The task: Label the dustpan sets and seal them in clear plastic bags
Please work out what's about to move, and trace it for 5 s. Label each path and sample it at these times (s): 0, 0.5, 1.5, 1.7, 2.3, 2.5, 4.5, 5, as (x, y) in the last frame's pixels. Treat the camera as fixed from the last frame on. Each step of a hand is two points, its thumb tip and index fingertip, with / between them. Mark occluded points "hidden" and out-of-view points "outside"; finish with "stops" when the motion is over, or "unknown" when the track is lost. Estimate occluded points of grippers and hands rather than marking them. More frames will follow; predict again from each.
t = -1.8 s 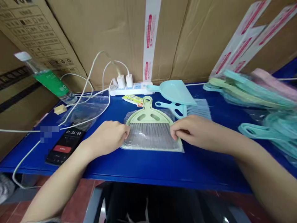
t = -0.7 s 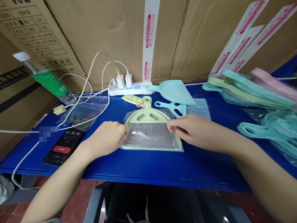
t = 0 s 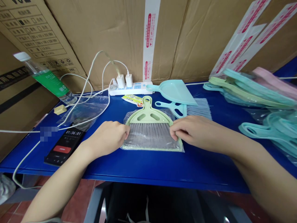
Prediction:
green dustpan and brush set in clear bag: (149, 128) (149, 128) (149, 128) (150, 128) (149, 122) (149, 119) hidden hidden
left hand: (119, 134)/(121, 141) (121, 132)/(121, 138) (134, 142)/(150, 139) (130, 137)/(143, 133) (126, 129)/(132, 114) (131, 133)/(137, 119) (144, 140)/(150, 139) (140, 140)/(144, 141)
right hand: (178, 131)/(180, 142) (169, 119)/(171, 124) (161, 132)/(162, 109) (163, 129)/(164, 108) (165, 112)/(163, 97) (166, 110)/(165, 99) unknown

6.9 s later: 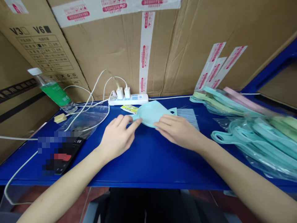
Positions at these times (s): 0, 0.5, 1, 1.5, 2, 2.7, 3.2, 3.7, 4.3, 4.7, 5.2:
light blue dustpan: (153, 114) (147, 129) (148, 141) (150, 143) (155, 146) (161, 144) (162, 145) (163, 146) (163, 146) (163, 148) (155, 149)
light blue hand brush: (181, 115) (181, 115) (177, 119) (179, 122) (170, 133) (160, 138) (160, 139) (160, 141) (160, 142) (158, 143) (148, 148)
left hand: (132, 129)/(139, 120) (127, 138)/(135, 125) (120, 134)/(132, 135) (122, 136)/(134, 136) (133, 143)/(135, 137) (137, 144)/(138, 130) (139, 133)/(135, 142) (143, 136)/(139, 143) (146, 140)/(139, 145) (143, 142)/(136, 147) (129, 137)/(126, 144)
right hand: (157, 127)/(154, 129) (150, 147)/(149, 148) (166, 119)/(164, 118) (174, 118)/(165, 115) (162, 131)/(151, 127) (152, 137)/(141, 133) (148, 140)/(137, 134) (143, 147)/(136, 128) (145, 146)/(135, 129) (146, 153)/(137, 131) (163, 147)/(151, 128)

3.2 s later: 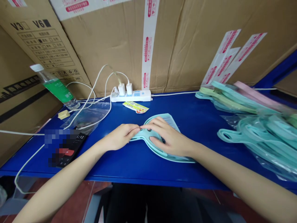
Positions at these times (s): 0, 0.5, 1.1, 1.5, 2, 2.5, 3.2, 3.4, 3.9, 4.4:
light blue dustpan: (165, 142) (166, 143) (165, 143) (164, 145) (155, 146) (151, 145) (151, 144) (150, 143) stops
light blue hand brush: (162, 136) (162, 138) (162, 139) (160, 140) (149, 145) (145, 142) (145, 141) (145, 140) (146, 141) (147, 140)
yellow printed label card: (136, 108) (136, 108) (136, 108) (136, 108) (136, 108) (134, 109) (140, 107) (144, 108) (148, 110) (149, 108)
left hand: (141, 129)/(136, 138) (145, 133)/(140, 140) (148, 137)/(141, 141) (144, 139)/(138, 143) (131, 133)/(127, 140) (128, 134)/(124, 141) (128, 133)/(124, 140) (128, 134)/(124, 141) (129, 132)/(125, 140) (130, 132)/(127, 140)
right hand: (150, 137)/(139, 130) (145, 144)/(137, 125) (146, 143)/(137, 126) (148, 150)/(139, 128) (165, 144)/(154, 125) (146, 113)/(140, 113) (146, 110)/(146, 112) (149, 109)/(147, 111) (153, 109)/(150, 111) (156, 109)/(152, 111)

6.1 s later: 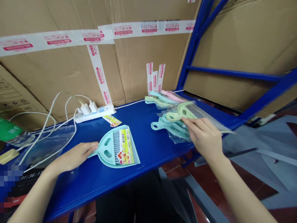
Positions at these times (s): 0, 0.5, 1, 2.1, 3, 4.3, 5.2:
green dustpan and brush set in clear bag: (193, 115) (184, 114) (125, 138) (121, 143) (113, 148) (101, 142) (101, 142)
light blue dustpan: (116, 147) (114, 150) (119, 162) stops
yellow printed label card: (125, 147) (125, 147) (125, 147) (125, 147) (125, 147) (127, 139) (123, 144)
left hand: (102, 146)/(102, 155) (100, 148)/(99, 157) (96, 139)/(101, 142) (97, 149)/(105, 145) (88, 151)/(96, 151) (110, 166)/(126, 157) (114, 161)/(116, 162)
right hand: (187, 124)/(176, 120) (182, 113)/(179, 116) (109, 151)/(107, 154) (146, 140)/(147, 146) (145, 140)/(138, 135) (124, 126)/(120, 123) (118, 135)/(111, 130)

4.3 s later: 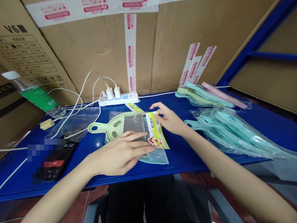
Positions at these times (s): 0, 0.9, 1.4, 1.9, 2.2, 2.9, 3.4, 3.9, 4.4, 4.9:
green dustpan and brush set in clear bag: (126, 128) (125, 128) (124, 132) (127, 134) (127, 134) (126, 128) stops
yellow printed label card: (156, 131) (151, 135) (148, 134) (153, 134) (157, 138) (161, 141) (165, 143) (166, 141) (166, 143) (151, 132)
left hand: (138, 156)/(156, 151) (145, 153)/(143, 153) (115, 122)/(113, 120) (110, 124)/(109, 125) (109, 123)/(110, 124) (139, 149)/(148, 146) (141, 154)/(145, 153) (142, 157)/(146, 160) (141, 157)/(143, 160) (141, 160)/(144, 163)
right hand: (152, 116)/(149, 112) (145, 124)/(137, 117) (141, 127)/(139, 113) (144, 123)/(142, 116) (143, 127)/(145, 120) (144, 131)/(145, 122) (146, 133)/(146, 124) (146, 131)/(147, 121) (146, 134)/(147, 125) (141, 123)/(147, 115)

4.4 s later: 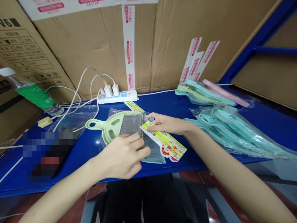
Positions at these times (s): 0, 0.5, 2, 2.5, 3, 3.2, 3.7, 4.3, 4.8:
green dustpan and brush set in clear bag: (123, 127) (123, 127) (123, 130) (124, 131) (126, 131) (126, 131) (126, 131) (127, 129) (137, 121)
yellow printed label card: (164, 142) (149, 130) (137, 130) (139, 132) (140, 134) (141, 133) (138, 133) (140, 137) (142, 129)
left hand: (137, 156)/(139, 159) (137, 159)/(141, 162) (147, 158)/(141, 163) (142, 165)/(138, 170) (137, 167)/(138, 167) (139, 161)/(138, 163) (145, 174)/(142, 166) (138, 175)/(140, 179) (123, 139)/(125, 144)
right hand: (144, 133)/(145, 123) (139, 121)/(145, 113) (141, 120)/(138, 114) (146, 125)/(137, 114) (146, 133)/(141, 120) (146, 135)/(140, 118) (144, 132)/(138, 117) (148, 126)/(139, 117) (159, 128)/(146, 122)

